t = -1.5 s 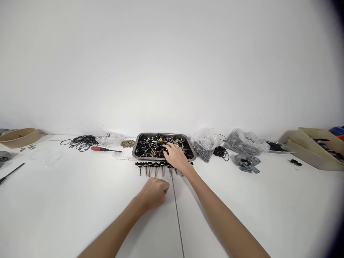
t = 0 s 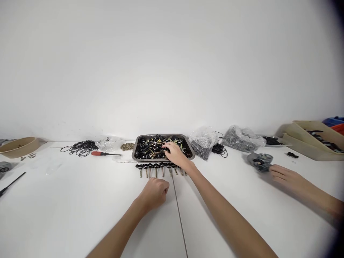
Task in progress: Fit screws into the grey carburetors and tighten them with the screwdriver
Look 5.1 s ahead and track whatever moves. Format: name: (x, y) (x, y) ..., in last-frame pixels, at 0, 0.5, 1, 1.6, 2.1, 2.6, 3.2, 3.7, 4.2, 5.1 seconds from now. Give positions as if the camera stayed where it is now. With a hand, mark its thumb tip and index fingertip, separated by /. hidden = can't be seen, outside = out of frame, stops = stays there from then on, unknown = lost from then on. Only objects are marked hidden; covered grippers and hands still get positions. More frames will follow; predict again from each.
right hand: (167, 150)/(162, 148) (172, 148)/(168, 147) (171, 150)/(167, 146) (170, 150)/(166, 147) (172, 150)/(168, 148) (172, 150)/(169, 148) (185, 143)/(180, 142) (170, 157)/(170, 156) (172, 157)/(171, 159) (173, 144)/(174, 146)

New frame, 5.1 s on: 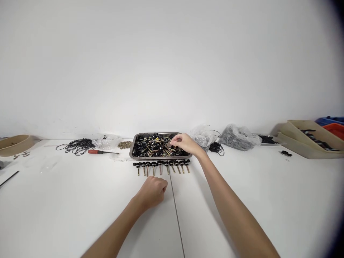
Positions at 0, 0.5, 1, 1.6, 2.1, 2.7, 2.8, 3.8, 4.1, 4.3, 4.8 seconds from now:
right hand: (171, 142)/(172, 145) (178, 143)/(179, 144) (169, 150)/(169, 151) (164, 151)/(165, 152) (162, 153)/(163, 154) stops

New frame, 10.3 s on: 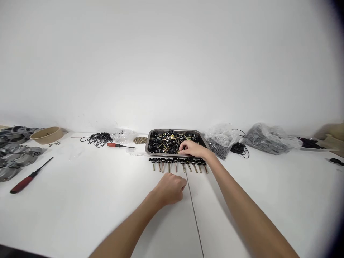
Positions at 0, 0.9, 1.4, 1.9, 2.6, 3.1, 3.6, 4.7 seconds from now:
small red-handled screwdriver: (119, 145) (119, 145) (119, 145) (119, 145) (119, 145) (115, 148) hidden (191, 133)
left hand: (173, 190)/(177, 191) (173, 190)/(176, 191) (172, 189)/(176, 190) (170, 185)/(174, 188) (123, 149)/(130, 140) (112, 151)/(114, 149) unknown
right hand: (180, 153)/(180, 152) (181, 147)/(179, 146) (187, 143)/(181, 145) (190, 178)/(192, 180) (195, 184)/(196, 185) stops

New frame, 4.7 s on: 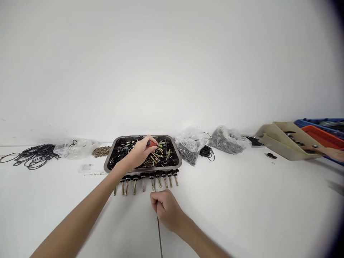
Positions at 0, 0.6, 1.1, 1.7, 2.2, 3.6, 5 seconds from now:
small red-handled screwdriver: (156, 145) (144, 144) (150, 145) (143, 140) (141, 142) (120, 143) (117, 140)
left hand: (157, 146)/(157, 145) (150, 142)/(147, 142) (152, 143)/(152, 141) (148, 136)/(145, 136) (149, 140)/(144, 140) (129, 135)/(124, 135) (123, 132)/(119, 133)

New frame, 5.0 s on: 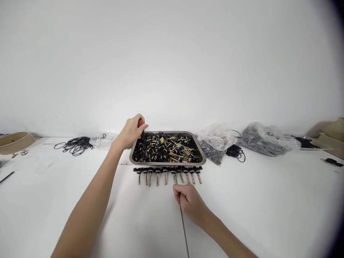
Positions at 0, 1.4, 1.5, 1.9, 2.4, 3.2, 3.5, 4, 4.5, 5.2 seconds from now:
small red-handled screwdriver: (142, 133) (143, 130) (143, 130) (144, 128) (157, 134) (157, 133) (150, 129) (158, 132) (155, 131) (154, 130)
left hand: (148, 126)/(145, 126) (144, 122)/(142, 123) (146, 122)/(143, 122) (146, 120)/(143, 120) (159, 127)/(156, 127) (156, 129)/(158, 130) (152, 126)/(152, 127) (163, 129)/(161, 131) (160, 129)/(159, 130) (158, 129)/(157, 130)

